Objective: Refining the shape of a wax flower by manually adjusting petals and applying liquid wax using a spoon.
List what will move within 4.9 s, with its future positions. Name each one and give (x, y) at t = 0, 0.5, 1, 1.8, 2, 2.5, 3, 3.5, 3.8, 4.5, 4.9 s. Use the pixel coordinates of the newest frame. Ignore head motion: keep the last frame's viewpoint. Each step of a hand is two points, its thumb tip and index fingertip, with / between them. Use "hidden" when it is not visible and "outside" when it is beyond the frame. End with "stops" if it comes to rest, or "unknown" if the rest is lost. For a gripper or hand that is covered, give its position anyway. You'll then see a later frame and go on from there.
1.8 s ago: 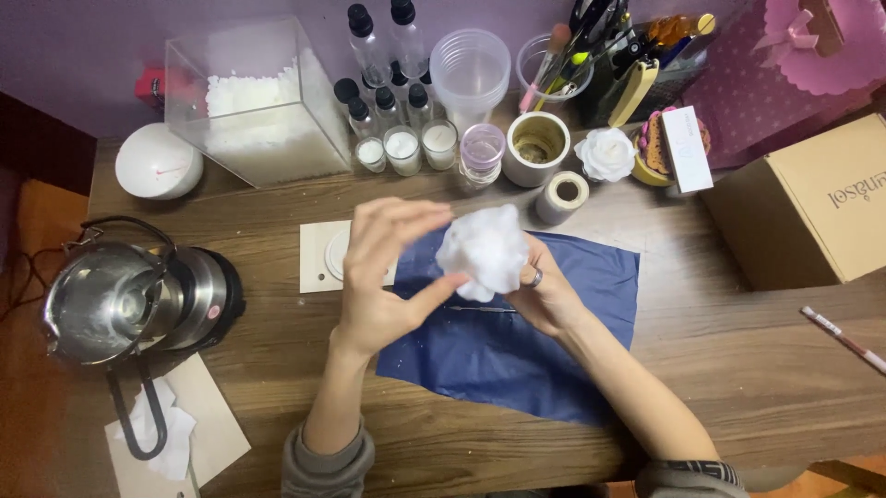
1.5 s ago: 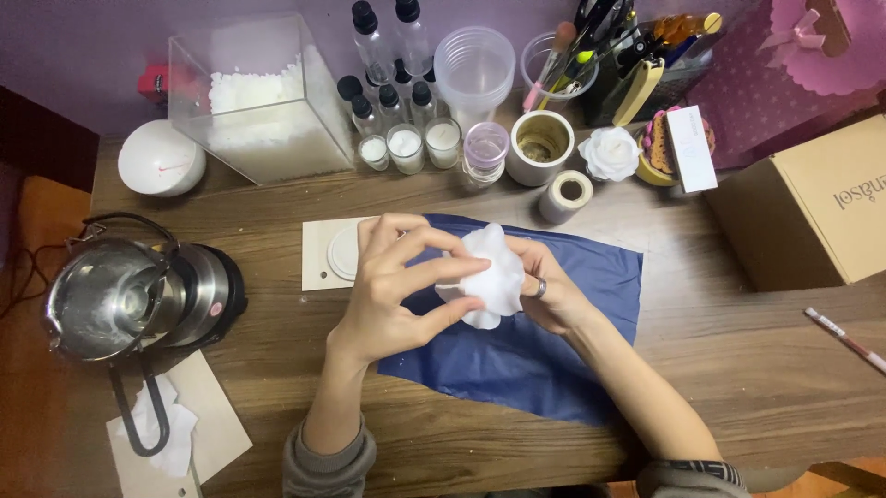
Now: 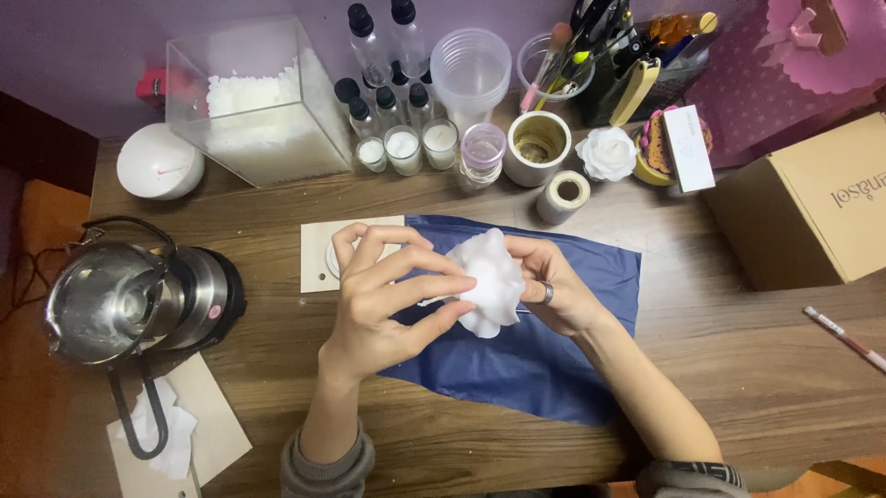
white wax flower: (486, 284) (488, 283) (484, 275) (483, 260) (485, 265) (489, 269) (490, 290) (491, 286) (490, 278) (487, 256) (488, 258)
left hand: (471, 299)/(471, 289) (463, 297)/(471, 284) (466, 287)/(470, 281) (456, 263)/(455, 262) (456, 271)/(461, 268) (464, 283)/(470, 274) (472, 309)/(473, 302) (473, 308)/(470, 287) (466, 291)/(470, 282) (476, 271)/(460, 241) (472, 266)/(465, 244)
right hand: (517, 287)/(473, 250) (519, 284)/(473, 253) (510, 276)/(470, 255) (504, 270)/(479, 231) (511, 273)/(478, 240) (513, 272)/(472, 247) (515, 289)/(474, 276) (520, 291)/(478, 267) (519, 288)/(481, 248) (498, 280)/(509, 231) (499, 286)/(521, 238)

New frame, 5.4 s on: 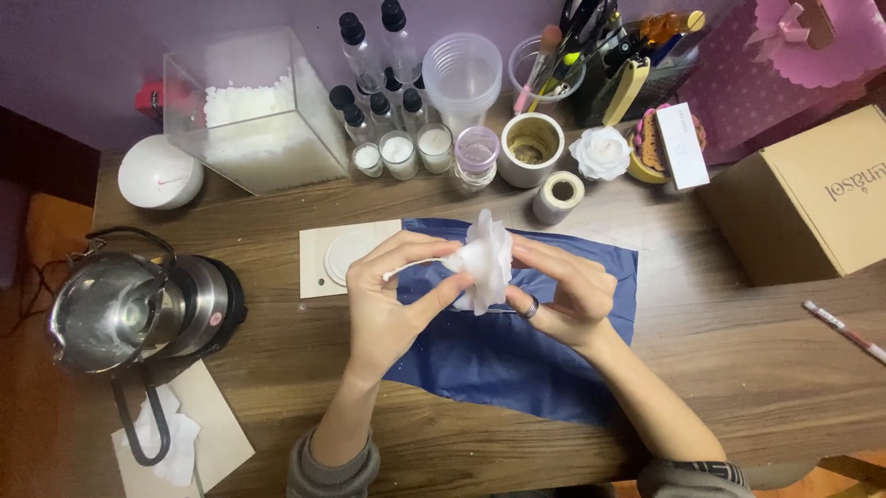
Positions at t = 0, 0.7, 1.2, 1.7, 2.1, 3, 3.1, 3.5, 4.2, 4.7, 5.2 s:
white wax flower: (483, 261) (473, 239) (428, 241) (429, 233) (426, 229) (458, 249) (457, 250) (419, 281) (398, 310) (399, 305) (407, 308)
left hand: (474, 276)/(459, 244) (457, 243)/(459, 215) (415, 240)/(436, 214) (405, 246)/(423, 210) (421, 250)/(430, 205) (458, 259)/(460, 225) (450, 256)/(454, 225) (419, 283)/(428, 257) (387, 309)/(394, 289) (394, 309)/(393, 281) (401, 310)/(401, 281)
right hand: (499, 286)/(516, 250) (511, 278)/(539, 230) unknown

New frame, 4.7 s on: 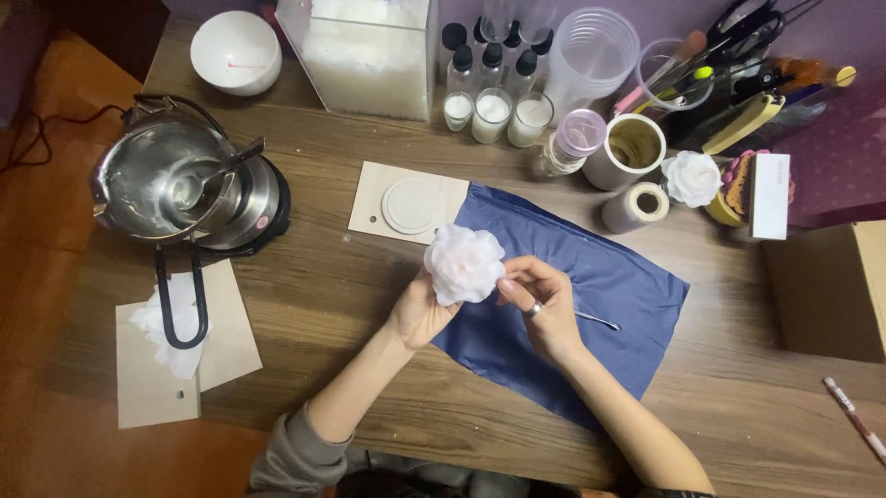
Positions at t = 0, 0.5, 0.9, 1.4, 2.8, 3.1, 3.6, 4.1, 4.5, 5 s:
right hand: (499, 279)/(496, 272) (509, 272)/(504, 268) (512, 267)/(503, 270) (513, 264)/(500, 270) (524, 273)/(503, 266) (486, 299)/(480, 300) (484, 296)/(478, 303) (484, 296)/(479, 304) (487, 296)/(478, 299) (490, 288)/(482, 298)

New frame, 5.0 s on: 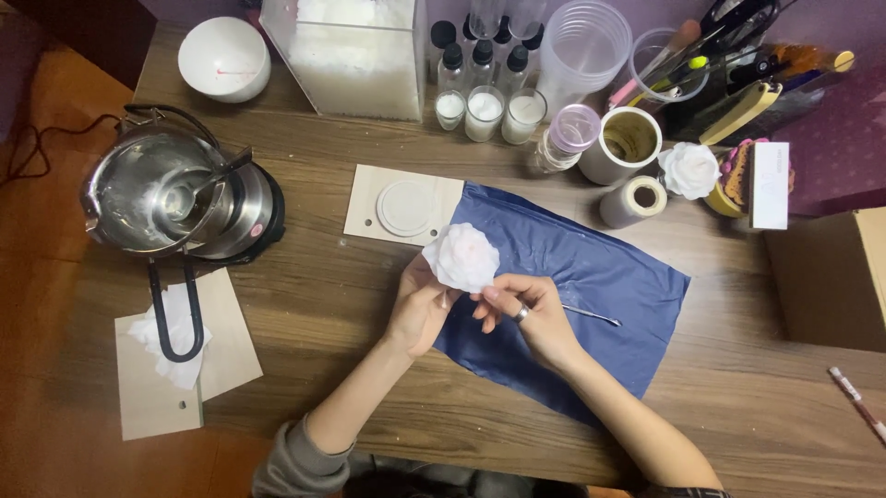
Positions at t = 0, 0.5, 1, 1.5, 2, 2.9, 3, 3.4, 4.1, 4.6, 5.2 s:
white wax flower: (462, 257) (462, 259) (461, 262) (464, 266) (451, 273) (462, 302) (463, 303) (471, 308) (458, 313) (470, 314) (455, 279)
left hand: (455, 274)/(452, 249) (457, 272)/(450, 247) (461, 276)/(453, 248) (463, 284)/(451, 260) (452, 280)/(450, 249) (395, 326)/(459, 276) (396, 329)/(460, 277) (407, 323)/(456, 294) (401, 323)/(457, 303) (410, 319)/(464, 303) (446, 279)/(450, 264)
right hand: (483, 288)/(475, 298) (485, 288)/(475, 299) (481, 292)/(474, 306) (484, 296)/(474, 305) (509, 283)/(491, 279) (506, 289)/(498, 286) (505, 290)/(499, 287) (511, 291)/(503, 288) (524, 277)/(511, 278) (506, 282)/(504, 301) (518, 277)/(517, 262)

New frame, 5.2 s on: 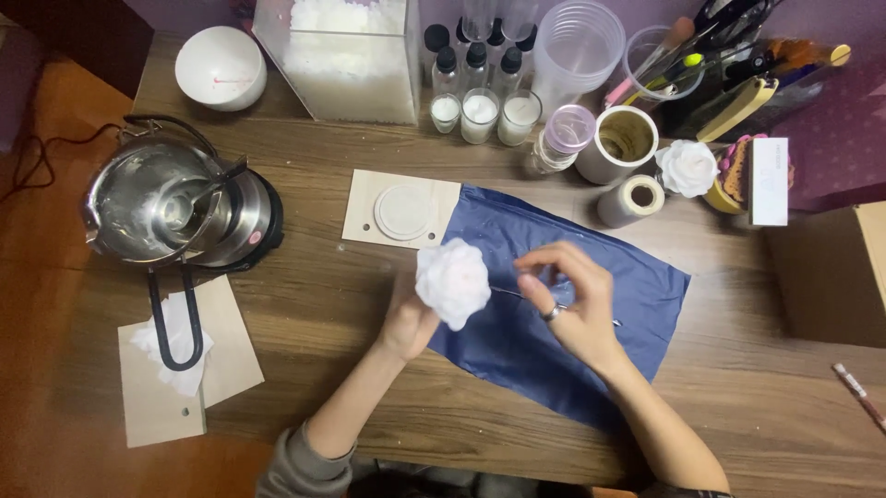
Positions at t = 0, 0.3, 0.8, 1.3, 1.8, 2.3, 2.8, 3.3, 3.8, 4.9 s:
white wax flower: (453, 282) (467, 281) (462, 275) (423, 241) (386, 208) (378, 201) (353, 201) (349, 203) (357, 200) (401, 209)
round white coaster: (403, 212) (403, 212) (403, 212) (403, 212) (409, 213) (415, 215) (406, 214) (502, 330) (509, 329) (515, 331)
steel melting pot with spoon: (155, 199) (155, 199) (155, 199) (155, 199) (155, 199) (155, 199) (155, 199) (155, 199) (155, 199) (175, 207)
left hand: (444, 282)/(447, 267) (454, 278)/(452, 267) (450, 272)/(448, 258) (402, 241)/(414, 225) (373, 210)/(377, 195) (365, 209)/(364, 202) (348, 209)/(345, 204) (343, 210)/(340, 206) (350, 209)/(349, 201) (389, 212)/(385, 206)
right hand: (516, 279)/(514, 264) (482, 320)/(487, 264) (481, 296)/(485, 255) (325, 407)/(315, 401) (205, 351)/(225, 309) (394, 257)/(393, 198) (399, 257)/(395, 184) (480, 379)/(488, 298) (493, 386)/(493, 308) (163, 274)/(174, 278)

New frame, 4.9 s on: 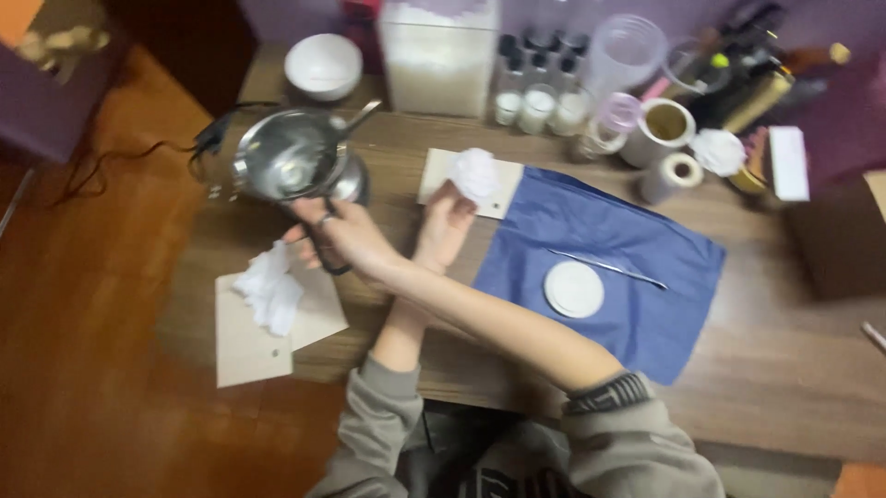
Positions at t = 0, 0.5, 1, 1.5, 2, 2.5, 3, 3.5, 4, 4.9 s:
white wax flower: (473, 176) (453, 173) (445, 170) (448, 172) (455, 170) (460, 167) (459, 171) (442, 164) (430, 166) (565, 183)
round white coaster: (573, 289) (573, 289) (567, 286) (543, 258) (538, 258) (538, 258) (538, 258) (538, 258) hidden hidden
steel melting pot with spoon: (292, 156) (276, 151) (276, 151) (276, 151) (276, 151) (278, 151) (356, 137) (577, 213) (561, 248) (608, 233)
blue plastic sheet: (601, 268) (601, 268) (585, 263) (564, 240) (573, 239) stops
left hand: (462, 178)/(460, 172) (442, 182)/(441, 178) (436, 176)/(434, 171) (439, 176)/(439, 170) (443, 171)/(442, 167) (449, 172)/(448, 166) (455, 179)/(455, 171) (436, 177)/(433, 163) (423, 174)/(430, 155) (562, 191)/(567, 163)
right hand: (294, 200)/(293, 212) (509, 328)/(497, 277) (586, 328)/(574, 258) (562, 297)/(551, 233) (375, 260)/(359, 241) (312, 206)/(299, 209) (421, 223)/(396, 217) (630, 304)/(601, 287) (603, 326)/(582, 309) (610, 222)/(624, 175)

